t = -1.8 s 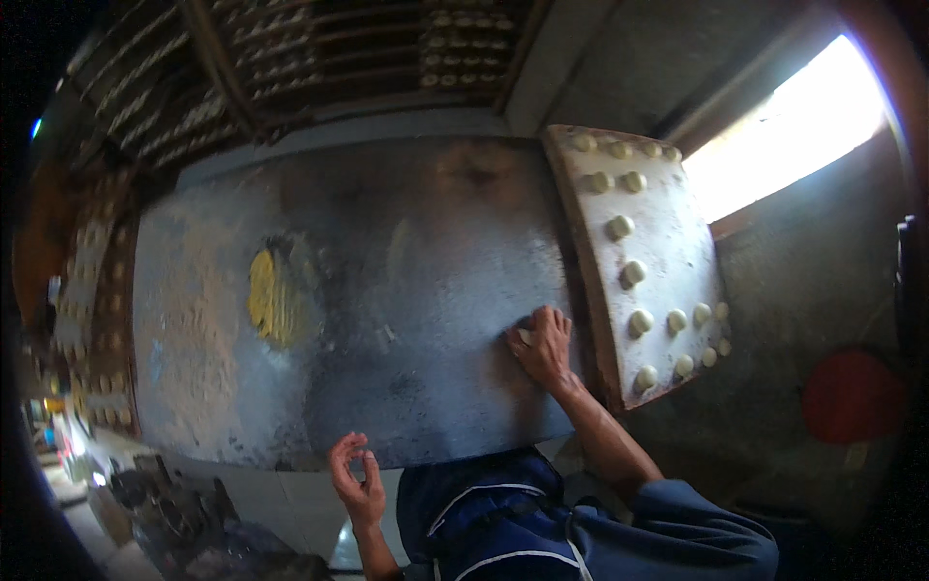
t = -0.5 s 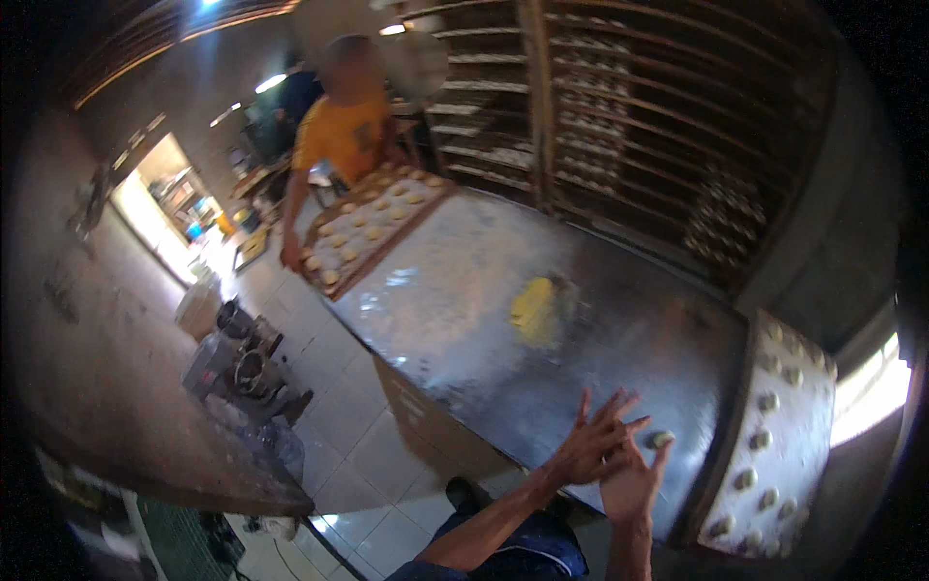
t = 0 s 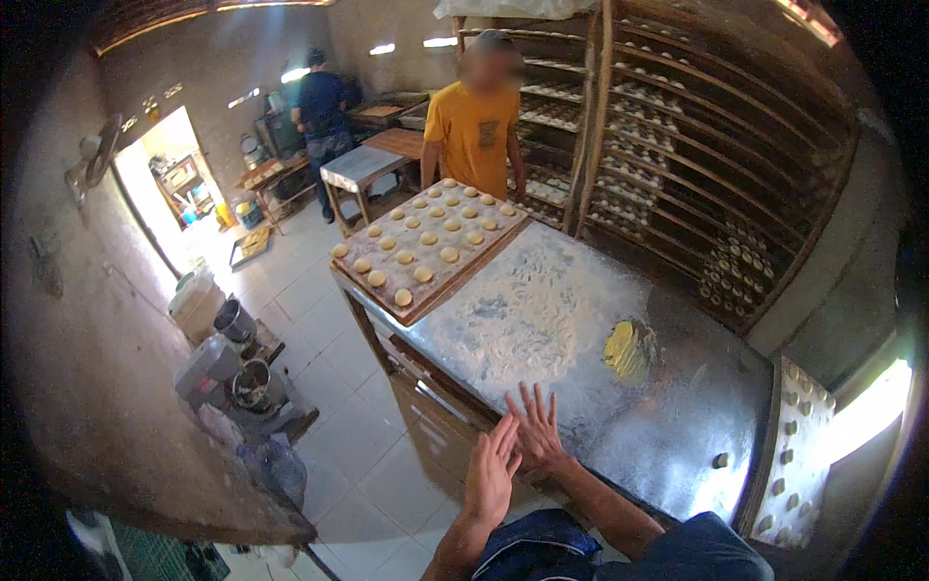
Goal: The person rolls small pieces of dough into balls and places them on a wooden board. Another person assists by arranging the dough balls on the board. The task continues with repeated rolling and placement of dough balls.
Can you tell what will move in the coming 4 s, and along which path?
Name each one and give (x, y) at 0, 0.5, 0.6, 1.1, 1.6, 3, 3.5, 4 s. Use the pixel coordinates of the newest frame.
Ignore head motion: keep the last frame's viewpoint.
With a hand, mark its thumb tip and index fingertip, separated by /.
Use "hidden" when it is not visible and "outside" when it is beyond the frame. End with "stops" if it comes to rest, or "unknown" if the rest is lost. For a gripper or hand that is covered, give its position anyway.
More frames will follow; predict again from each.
pale dough piece: (376, 277) (376, 277) (376, 277) (376, 277) (381, 281) (497, 320) (493, 325) (457, 307)
pale dough piece: (404, 298) (404, 298) (404, 298) (404, 298) (402, 304) (523, 363) stops
left hand: (487, 435)/(507, 416) (468, 392)/(473, 382) (460, 363)/(471, 361) (453, 273)/(462, 276) (383, 292)/(379, 283) (495, 329)/(499, 319) (481, 317)/(488, 315) (461, 299)/(459, 311)
right hand: (506, 433)/(517, 395) (550, 323)/(573, 306) (542, 318)/(565, 302) (464, 292)/(465, 289) (401, 318)/(409, 309) (492, 332)/(520, 321) (511, 330)/(499, 339) (473, 307)/(473, 321)

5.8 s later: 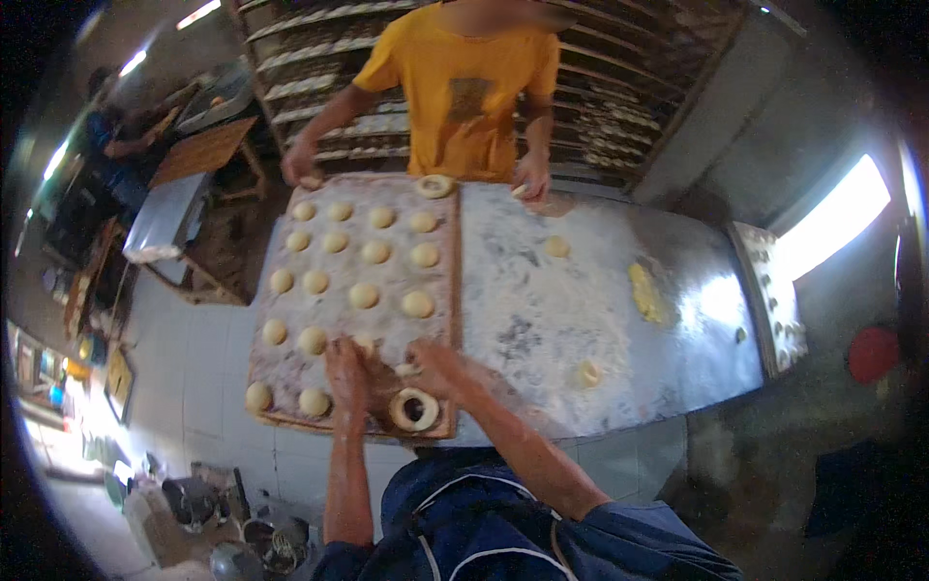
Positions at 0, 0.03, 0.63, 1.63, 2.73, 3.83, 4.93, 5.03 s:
pale dough piece: (363, 347) (365, 345) (561, 344) (540, 354) (423, 352) stops
pale dough piece: (406, 369) (411, 372) hidden hidden hidden (582, 356) (522, 366) (502, 372)
left hand: (369, 359)/(359, 348) (367, 356)/(356, 347) (551, 351)/(540, 339) (524, 345)/(526, 350) (409, 332)/(402, 330) (575, 364)/(568, 341) (494, 348)/(502, 362) (472, 351)/(486, 363)
right hand: (417, 373)/(421, 349) (418, 378)/(421, 355) (558, 354)/(564, 342) (543, 350)/(535, 352) (494, 349)/(503, 329) (594, 330)/(568, 330) (526, 345)/(509, 369) (506, 352)/(495, 374)

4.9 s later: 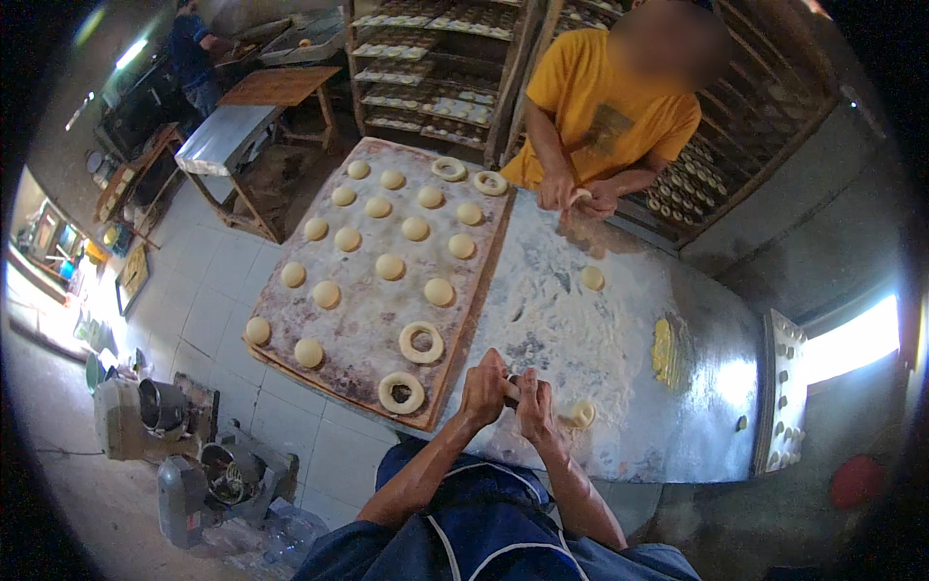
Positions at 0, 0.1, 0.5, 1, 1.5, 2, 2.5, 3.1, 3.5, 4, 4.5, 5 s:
pale dough piece: (512, 386) (491, 386) (453, 384) (415, 391) (349, 374) stops
pale dough piece: (308, 353) (308, 353) (308, 353) (308, 353) (308, 353) (305, 358) (450, 387) (548, 397) (547, 394) (497, 383) (397, 367) (374, 328)
pale dough piece: (327, 295) (327, 295) (327, 295) (327, 295) (327, 295) (320, 306) (522, 387) (514, 387) stops
left hand: (490, 360)/(495, 377) (468, 357)/(478, 373) (434, 359)/(443, 368) (404, 371)/(409, 376) (336, 361)/(332, 357) (310, 358)/(299, 344) (456, 397)/(444, 369) (544, 400)/(541, 387) (528, 389)/(530, 378) (487, 360)/(489, 377) (386, 350)/(380, 355) (364, 321)/(357, 309)
right hand: (524, 367)/(500, 386) (502, 368)/(485, 386) (470, 366)/(462, 372) (427, 373)/(424, 401) (375, 375)/(381, 338) (327, 310)/(326, 290) (513, 396)/(522, 382) (547, 411)/(561, 383) (573, 373)/(547, 393) (511, 357)/(494, 379) (395, 361)/(395, 361) (514, 381)/(527, 359)

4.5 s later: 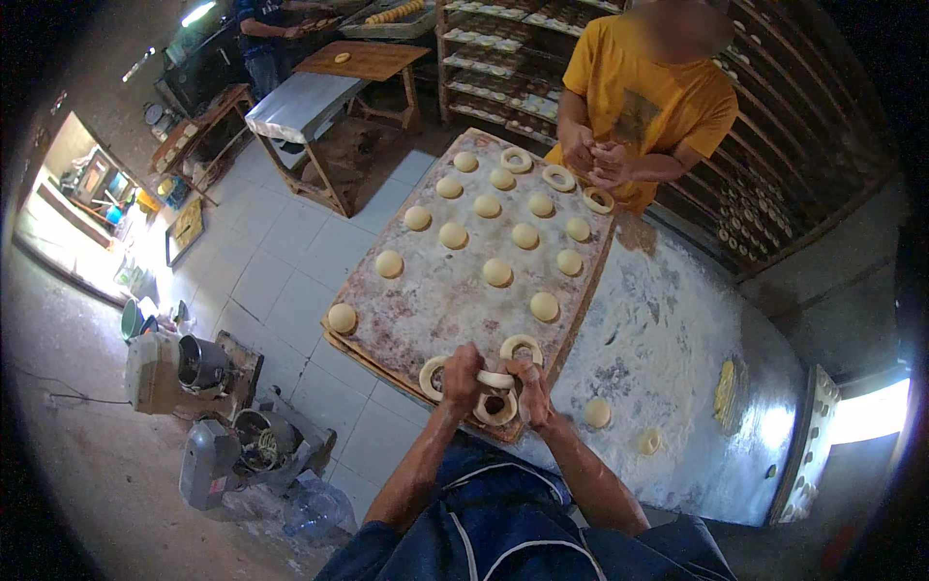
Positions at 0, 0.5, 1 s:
pale dough piece: (495, 379) (468, 335) (469, 333)
left hand: (482, 360)/(473, 362) (457, 324)/(451, 311) (604, 412)/(600, 405)
right hand: (493, 373)/(489, 372) (591, 401)/(606, 382) (606, 419)/(622, 407)

